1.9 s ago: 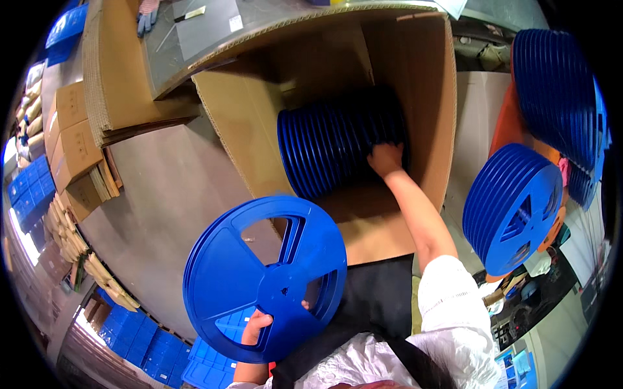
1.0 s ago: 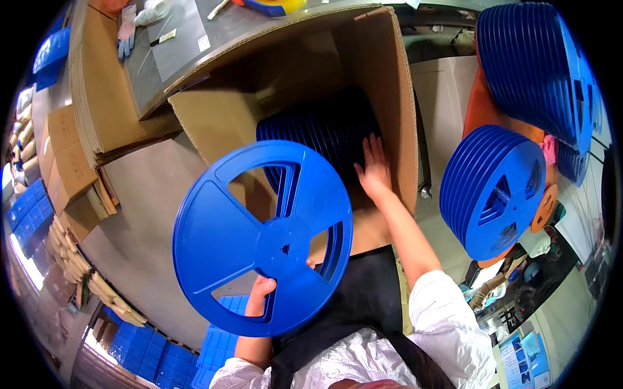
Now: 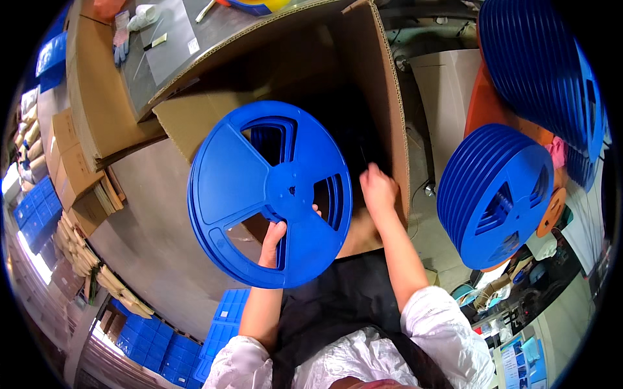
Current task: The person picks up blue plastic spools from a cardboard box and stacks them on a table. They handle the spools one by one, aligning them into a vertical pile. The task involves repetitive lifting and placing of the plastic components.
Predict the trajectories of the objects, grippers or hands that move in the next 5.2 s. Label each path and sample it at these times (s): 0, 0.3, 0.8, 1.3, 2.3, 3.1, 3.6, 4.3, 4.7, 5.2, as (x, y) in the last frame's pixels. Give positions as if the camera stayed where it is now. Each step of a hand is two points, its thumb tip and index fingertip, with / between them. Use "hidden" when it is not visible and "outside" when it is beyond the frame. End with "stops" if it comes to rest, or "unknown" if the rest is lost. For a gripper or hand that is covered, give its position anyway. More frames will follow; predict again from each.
small bunch of blue spools: (271, 194) (276, 165) (304, 123) (332, 107) hidden hidden hidden hidden hidden hidden
blue plastic spool: (364, 151) (410, 194) (412, 243) (406, 241) (400, 240) (322, 276) (324, 291) (296, 308) (280, 301) (274, 309)
left hand: (282, 221)/(304, 199) (293, 185)/(305, 163) (323, 137)/(324, 118) (349, 109)/(346, 96) (309, 175)/(317, 167) (196, 264)/(195, 222) (284, 311)/(255, 295) (284, 320)/(262, 331) (274, 326)/(266, 325) (264, 316)/(244, 309)
right hand: (368, 173)/(371, 165) (428, 263)/(433, 258) (437, 308)/(438, 307) (433, 305)/(435, 305) (439, 305)/(441, 303) (424, 300)/(425, 284) (424, 313)/(425, 301) (416, 324)/(417, 309) (407, 316)/(407, 302) (403, 335)/(404, 315)

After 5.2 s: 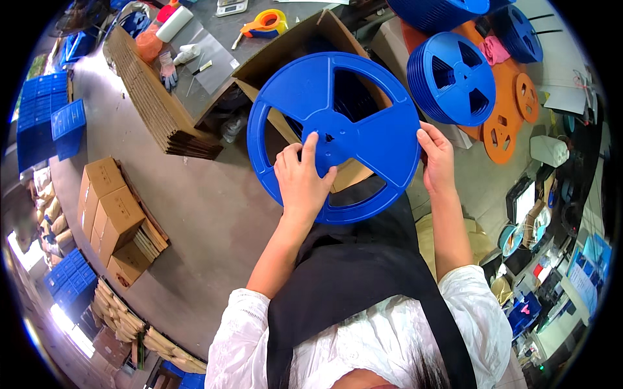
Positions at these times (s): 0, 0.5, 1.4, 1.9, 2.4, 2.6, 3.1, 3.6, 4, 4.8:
blue plastic spool: (333, 138) (328, 134) (315, 139) (316, 127) (321, 80) (329, 78) hidden hidden hidden hidden
stack of blue spools: (452, 79) (452, 79) (452, 79) (452, 79) (452, 79) (452, 79) (452, 79) (454, 89) (471, 96) (488, 147)
left hand: (329, 169)/(314, 135) (328, 167)/(315, 130) (298, 167)/(335, 150) (314, 140)/(332, 132) (329, 79)/(331, 79) (336, 76)/(337, 79) (330, 148)/(330, 154) (337, 175)/(335, 176) (344, 169)/(341, 166) (355, 107)/(353, 93)
right hand: (420, 129)/(413, 121) (426, 124)/(411, 119) (439, 139)/(430, 134) (427, 149)/(419, 146) (430, 163)/(422, 163) (429, 163)/(422, 164) (439, 117)/(446, 99) (400, 88)/(407, 89) (433, 103)/(432, 99) (549, 220)/(538, 209)

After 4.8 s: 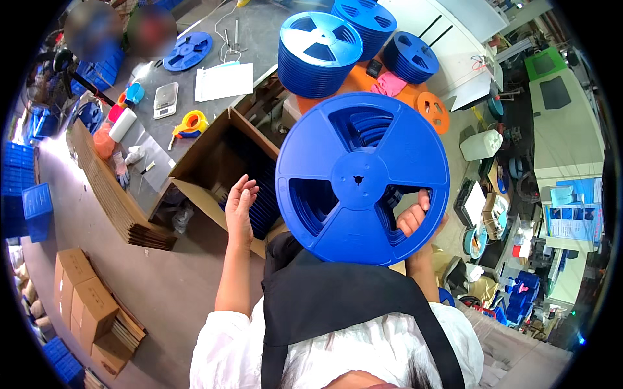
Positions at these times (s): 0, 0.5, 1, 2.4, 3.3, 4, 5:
stack of blue spools: (362, 179) (380, 185) (385, 183) (401, 197) (394, 198) (393, 200) (407, 206)
blue plastic spool: hidden hidden hidden (314, 177) (303, 183) (299, 195) (317, 157)
left hand: (247, 188)/(247, 176) (294, 185)/(295, 169) (350, 192)/(346, 173) (316, 173)/(339, 169) (321, 178)/(319, 173) (304, 187)/(320, 182) (319, 165)/(309, 149)
right hand: (446, 209)/(428, 206) (454, 210)/(436, 206) (446, 206)/(429, 201) (424, 203)/(415, 195) (374, 219)/(379, 206) (370, 220)/(377, 207) (447, 212)/(439, 207)

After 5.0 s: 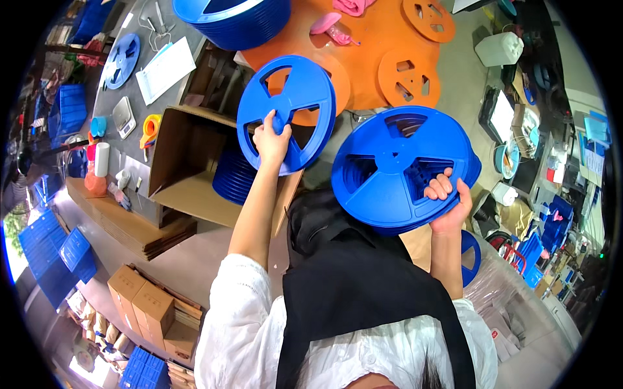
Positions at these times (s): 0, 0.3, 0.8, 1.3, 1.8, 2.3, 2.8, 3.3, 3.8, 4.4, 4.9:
stack of blue spools: (404, 169) (429, 157) (413, 162) (413, 170) (418, 169) (414, 155) (414, 144) (396, 149) (380, 167) (370, 176) (388, 166)
blue plastic spool: (286, 114) (298, 80) stops
left hand: (288, 126)/(270, 111) (317, 106)/(299, 87) (363, 213)/(371, 174) (357, 219)/(366, 196) (352, 215)/(360, 197) (359, 224)/(373, 199) (369, 230)/(382, 203) (351, 213)/(357, 183) (356, 214)/(343, 178) (377, 231)/(386, 209) (287, 212)/(281, 194)
right hand: (460, 180)/(450, 171) (490, 182)/(478, 172) (475, 139)/(459, 137) (472, 152)/(450, 140) (473, 174)/(452, 151) (482, 176)/(461, 152) (494, 184)/(479, 172) (463, 134)/(449, 141) (447, 151)/(429, 138) (449, 162)/(431, 172) (474, 197)/(452, 205)

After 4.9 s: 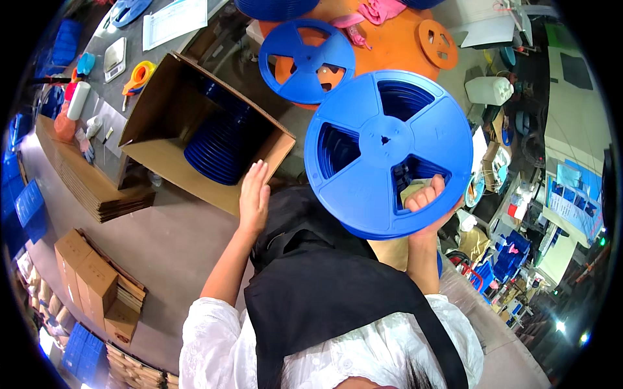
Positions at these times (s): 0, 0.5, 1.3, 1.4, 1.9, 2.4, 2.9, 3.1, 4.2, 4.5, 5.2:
stack of blue spools: (388, 154) (376, 156) (373, 177) (378, 176) (375, 171) (379, 166) (396, 150) (394, 150) (377, 153) (376, 166) (370, 165)
blue plastic spool: hidden hidden (252, 150) (253, 149) (252, 147) (245, 144) (172, 160) (181, 159) (265, 142) (264, 143) (237, 147)
left hand: (269, 185)/(267, 165) (283, 160)/(278, 138) (225, 169)/(270, 145) (225, 162)/(270, 138) (227, 147)/(272, 128) (219, 164)/(264, 135) (163, 196)/(196, 148) (181, 187)/(208, 148) (278, 161)/(292, 143) (245, 141)/(283, 133) (214, 167)/(259, 154)
right hand: (465, 193)/(442, 199) (461, 204)/(436, 210) (412, 174)/(399, 169) (416, 173)/(403, 165) (429, 175)/(416, 164) (437, 189)/(425, 177) (467, 221)/(456, 208) (467, 220)/(455, 206) (391, 178)/(380, 162) (389, 180)/(384, 167) (389, 176)/(382, 169)

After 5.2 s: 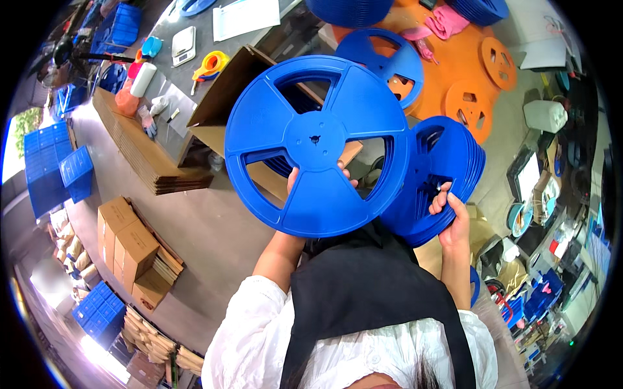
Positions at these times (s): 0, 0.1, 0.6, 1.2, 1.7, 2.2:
stack of blue spools: (435, 181) (432, 182) (407, 181) (404, 193) (401, 193) (407, 167)
blue plastic spool: (316, 146) (310, 147) (256, 150) (267, 105) hidden hidden
left hand: (292, 161)/(336, 155) (286, 167)/(330, 157) (257, 164)/(279, 153) (270, 102)/(276, 102) (265, 137)/(275, 148) (289, 165)/(295, 165)
right hand: (451, 194)/(445, 186) (447, 194)/(442, 187) (429, 203)/(425, 194) (421, 223)/(419, 215) (417, 222)/(417, 215) (475, 199)/(451, 193)

